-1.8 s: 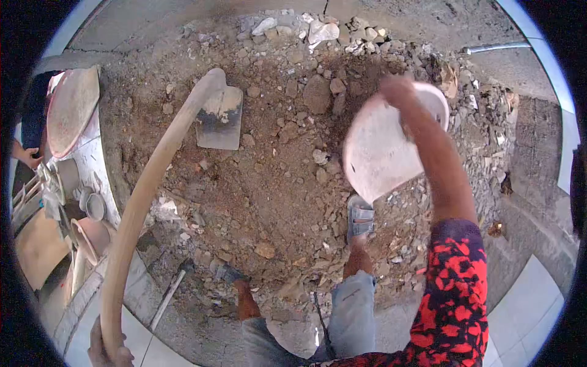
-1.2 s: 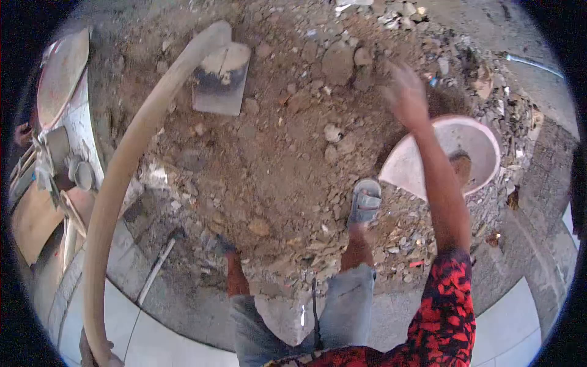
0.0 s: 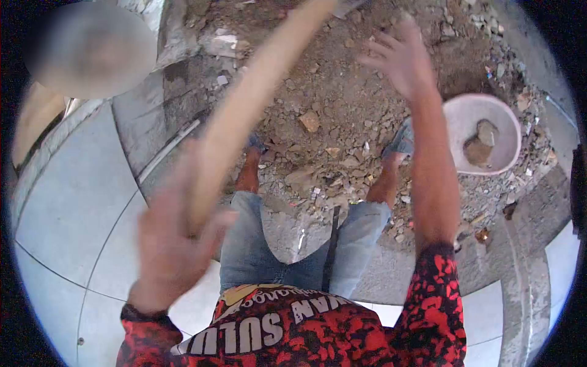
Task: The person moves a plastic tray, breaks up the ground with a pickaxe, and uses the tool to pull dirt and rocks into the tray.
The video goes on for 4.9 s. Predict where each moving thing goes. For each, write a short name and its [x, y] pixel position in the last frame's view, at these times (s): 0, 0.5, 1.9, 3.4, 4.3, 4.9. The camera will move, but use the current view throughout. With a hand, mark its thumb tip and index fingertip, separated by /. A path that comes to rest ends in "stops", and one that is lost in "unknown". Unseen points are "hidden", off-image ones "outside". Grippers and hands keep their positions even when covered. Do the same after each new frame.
wooden-handled hoe: [257, 83] [291, 126] [262, 171] [284, 140] [323, 191] [433, 260]
left hand: [229, 213]/[189, 147] [253, 255]/[244, 227] [218, 276]/[215, 256] [239, 255]/[239, 235] [257, 295]/[257, 270] [310, 356]/[298, 335]
right hand: [404, 21]/[390, 23] [311, 80]/[313, 80] [279, 147]/[283, 143] [302, 102]/[304, 103] [342, 151]/[350, 146] [439, 284]/[448, 265]

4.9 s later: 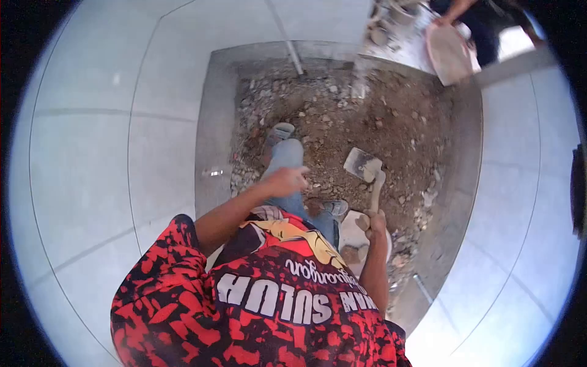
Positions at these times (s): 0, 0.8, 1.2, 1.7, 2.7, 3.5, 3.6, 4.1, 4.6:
wooden-handled hoe: [375, 195] [361, 172] [387, 177] [368, 170] [362, 163] [369, 154] [373, 155] [377, 156] [368, 154]
left hand: [301, 184]/[302, 171] [44, 186]/[39, 189] [55, 228]/[48, 244] [51, 220]/[43, 236] [51, 222]/[44, 235] [52, 226]/[52, 244] [48, 210]/[44, 231] [50, 218]/[45, 237] [49, 212]/[43, 232]
right hand: [366, 210]/[371, 208] [375, 191]/[383, 195] [401, 181]/[403, 175] [389, 173]/[394, 174] [381, 155]/[386, 157] [390, 138]/[396, 140] stops

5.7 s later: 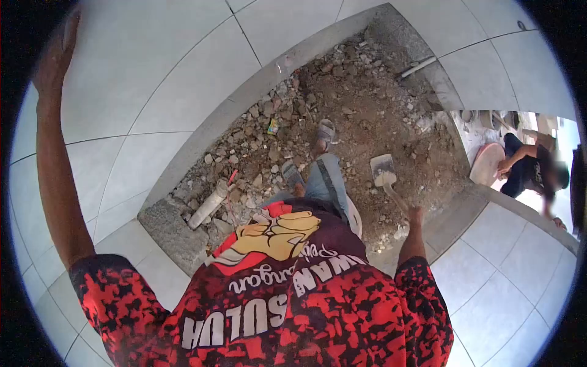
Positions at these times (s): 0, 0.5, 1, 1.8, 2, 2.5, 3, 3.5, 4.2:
wooden-handled hoe: [394, 195] [393, 197] [392, 192] [404, 186] [403, 186] [406, 176] [402, 164] [363, 107] [307, 94]
right hand: [409, 206]/[412, 209] [410, 206]/[413, 208] [409, 193]/[415, 194] [426, 193]/[426, 195] [426, 196]/[425, 199] [412, 184]/[407, 184] [393, 174]/[392, 176] [354, 133]/[354, 134] [297, 100]/[300, 103]

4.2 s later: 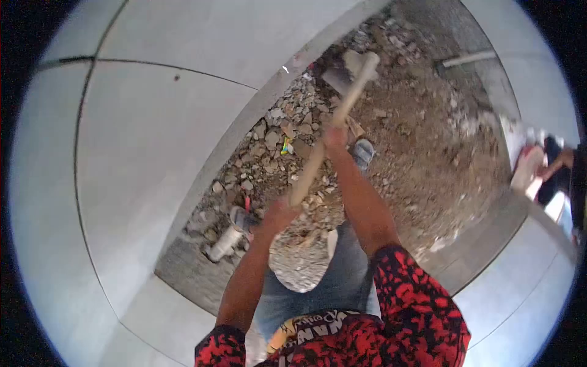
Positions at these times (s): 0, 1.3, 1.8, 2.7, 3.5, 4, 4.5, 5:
wooden-handled hoe: [338, 119] [294, 169] [299, 168] [297, 181] [298, 207] [324, 177] [285, 173] [276, 212]
left hand: [301, 208]/[292, 191] [256, 250]/[249, 239] [258, 267]/[255, 251] [255, 283]/[252, 269] [267, 301]/[262, 287] [291, 270]/[291, 255] [240, 255]/[241, 240] [242, 306]/[234, 288]
right hand: [322, 125]/[326, 127] [278, 181]/[281, 180] [281, 188]/[287, 187] [281, 203]/[287, 200] [283, 226]/[290, 221] [312, 181]/[316, 184] [274, 178]/[285, 179] [263, 225]/[267, 224]

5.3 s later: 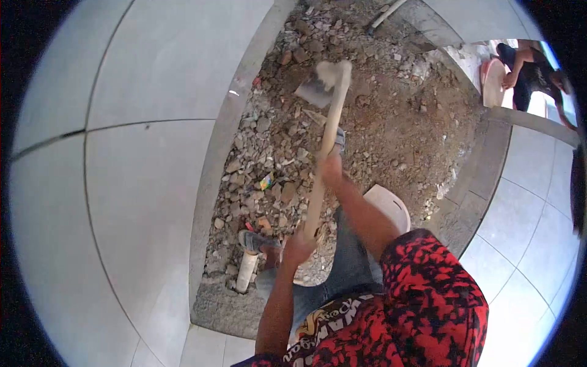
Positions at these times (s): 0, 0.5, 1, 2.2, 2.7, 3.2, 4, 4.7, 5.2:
wooden-handled hoe: [327, 145] [319, 183] [333, 180] [353, 173] [397, 138] [424, 124] [415, 191] [412, 140] [377, 50]
left hand: [314, 239]/[303, 220] [307, 266]/[300, 252] [310, 286]/[300, 267] [318, 271]/[309, 251] [410, 205]/[394, 202] [430, 128]/[411, 132] [401, 210]/[396, 210] [409, 168]/[403, 168] [395, 75]/[392, 77]
right hand: [320, 152]/[326, 150] [311, 182]/[316, 181] [318, 200]/[327, 194] [335, 189]/[346, 184] [381, 150]/[384, 150] [418, 158]/[416, 156] [424, 235]/[423, 228] [419, 221]/[425, 202] [404, 127]/[406, 119]

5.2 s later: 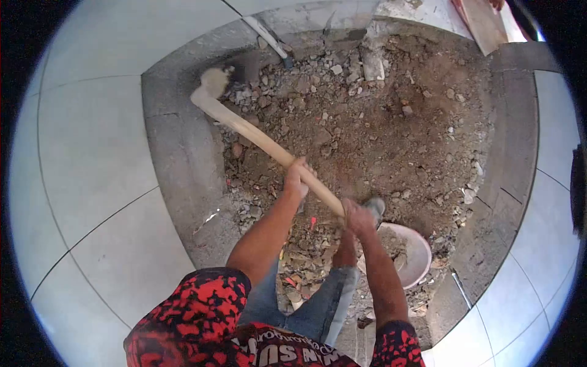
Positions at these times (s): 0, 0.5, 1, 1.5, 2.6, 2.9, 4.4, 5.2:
wooden-handled hoe: [266, 144] [300, 156] [300, 152] [326, 186] [336, 176] [336, 154] [328, 119] [330, 116]
left hand: [303, 159]/[302, 163] [325, 163]/[325, 169] [327, 155]/[328, 160] [365, 207]/[364, 210] [376, 210]/[375, 214] [358, 172]/[356, 177] [361, 135]/[360, 137] [361, 129]/[357, 130]
right hand: [341, 217]/[345, 200] [368, 207]/[365, 193] [375, 191]/[374, 183] [395, 263]/[398, 248] [386, 261]/[391, 250] [370, 231]/[376, 215] [368, 198]/[373, 190] [374, 194]/[375, 184]

